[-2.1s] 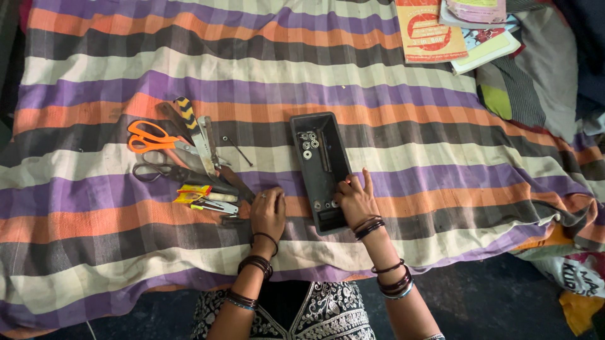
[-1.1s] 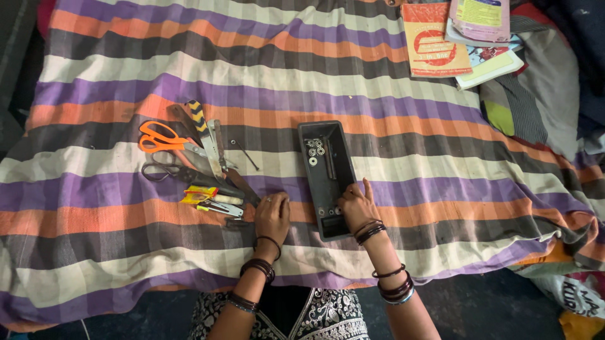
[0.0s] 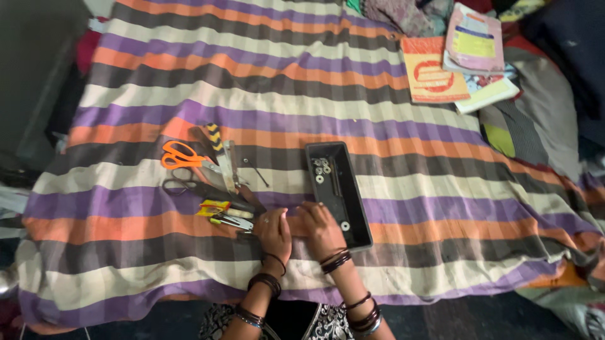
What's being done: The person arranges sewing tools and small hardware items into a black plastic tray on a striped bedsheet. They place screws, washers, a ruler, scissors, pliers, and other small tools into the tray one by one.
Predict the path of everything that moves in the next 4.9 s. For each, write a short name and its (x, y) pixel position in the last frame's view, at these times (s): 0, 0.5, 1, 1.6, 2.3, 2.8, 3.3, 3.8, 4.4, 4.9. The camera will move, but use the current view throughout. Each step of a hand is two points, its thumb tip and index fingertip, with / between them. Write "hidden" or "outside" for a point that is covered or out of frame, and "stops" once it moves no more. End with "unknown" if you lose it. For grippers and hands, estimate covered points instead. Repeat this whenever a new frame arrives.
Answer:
long thin nail: (262, 178) (262, 178) (262, 178) (262, 173) (276, 196) (343, 181) (347, 194) (338, 185) hidden hidden
left hand: (283, 214)/(285, 210) (261, 211)/(256, 203) (258, 210)/(254, 203) (264, 214)/(256, 198) (263, 208)/(257, 202) stops
right hand: (310, 226)/(301, 208) (281, 210)/(281, 192) (267, 182)/(271, 176) (265, 181)/(270, 178) (279, 197)/(280, 195) (348, 190)/(342, 189) (363, 199)/(359, 194) (347, 191)/(342, 182) (344, 187)/(342, 188) (340, 187)/(338, 188)

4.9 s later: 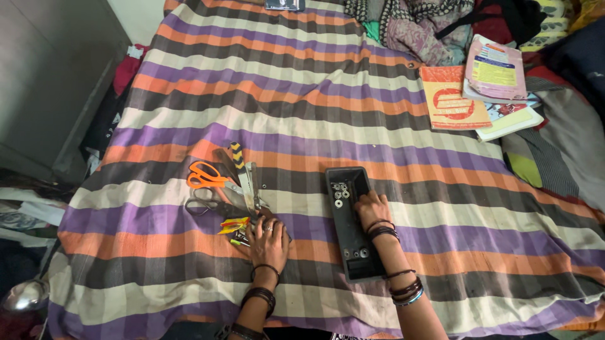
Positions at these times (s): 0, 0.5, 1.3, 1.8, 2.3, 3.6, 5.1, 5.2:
flat silver metal tool: (251, 182) (251, 182) (251, 182) (275, 192) (284, 217) (370, 213) (344, 214) (344, 214)
left hand: (285, 229)/(280, 223) (285, 229)/(280, 224) (279, 234)/(272, 223) (278, 227)/(274, 217) (285, 231)/(287, 216) (294, 234)/(295, 222) stops
right hand: (361, 209)/(358, 209) (357, 203)/(357, 202) (261, 195)/(267, 194) (288, 202)/(289, 207) (297, 235)/(297, 239) (363, 233)/(365, 234) (344, 225)/(341, 205) (345, 224)/(341, 205)

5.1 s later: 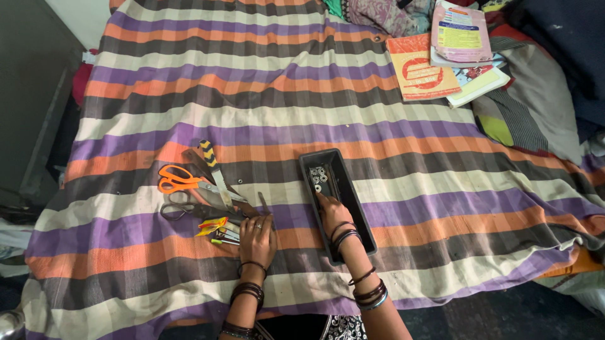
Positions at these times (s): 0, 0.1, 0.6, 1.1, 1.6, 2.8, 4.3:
thin dark metal strip: (264, 204) (264, 204) (264, 204) (264, 204) (263, 203) (319, 199) hidden
left hand: (271, 228)/(270, 214) (271, 228)/(270, 214) (270, 228)/(269, 215) (271, 225)/(269, 213) (271, 225)/(267, 212) (267, 225)/(264, 213) (246, 232)/(236, 214)
right hand: (323, 210)/(317, 191) (324, 209)/(318, 191) (324, 209)/(316, 193) (319, 206)/(312, 194) (277, 226)/(278, 216) (322, 204)/(319, 194) (232, 207)/(245, 202)

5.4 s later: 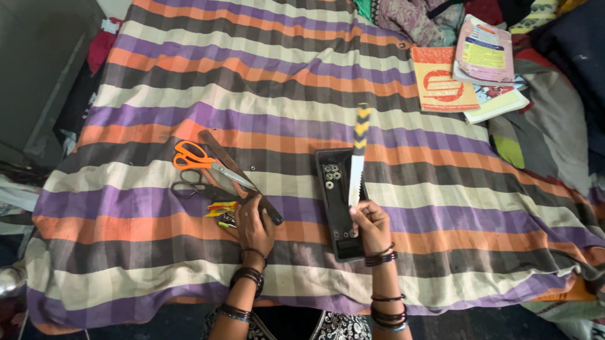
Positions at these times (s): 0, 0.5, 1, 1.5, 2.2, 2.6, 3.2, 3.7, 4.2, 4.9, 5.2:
knife with yellow-black handle: (358, 156) (360, 178) (372, 182) (357, 184) (353, 192) stops
right hand: (352, 209)/(354, 208) (352, 228)/(354, 211) (359, 223)/(366, 213) (355, 224)/(362, 216) (353, 223)/(358, 219) (356, 224)/(359, 219) (365, 222)/(365, 222) (369, 234)/(370, 225) (364, 229)/(367, 217) (337, 207)/(326, 191) (334, 207)/(326, 186)

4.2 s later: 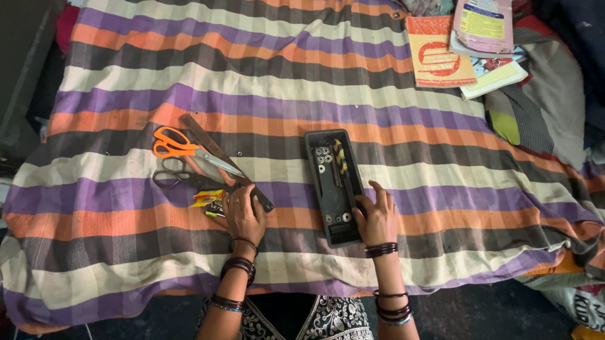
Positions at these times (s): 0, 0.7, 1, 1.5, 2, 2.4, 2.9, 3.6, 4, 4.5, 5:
small metal nut: (239, 154) (239, 154) (239, 154) (239, 154) (239, 154) (239, 154) (243, 154) (254, 169) (265, 191) (293, 193) (324, 195)
right hand: (355, 213)/(359, 200) (328, 191)/(317, 175) (325, 191)/(316, 169) (328, 190)/(317, 169) (256, 182)/(249, 170) (239, 173)/(243, 166) (243, 160)/(244, 156) (254, 168)/(257, 167) (266, 189)/(271, 186) (294, 201)/(298, 199) (340, 192)/(344, 188)

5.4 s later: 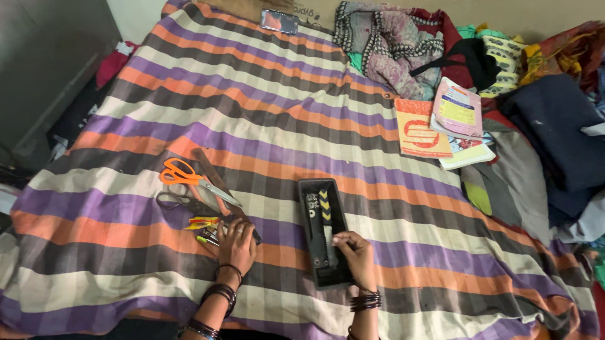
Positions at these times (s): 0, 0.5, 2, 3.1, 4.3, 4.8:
left hand: (251, 237)/(252, 226) (292, 238)/(293, 228) (323, 235)/(319, 219) (303, 248)/(301, 217) stops
right hand: (337, 240)/(336, 239) (349, 237)/(346, 236) (356, 237)/(352, 234) (312, 256)/(310, 249) (314, 263)/(311, 255) (312, 264)/(311, 255)

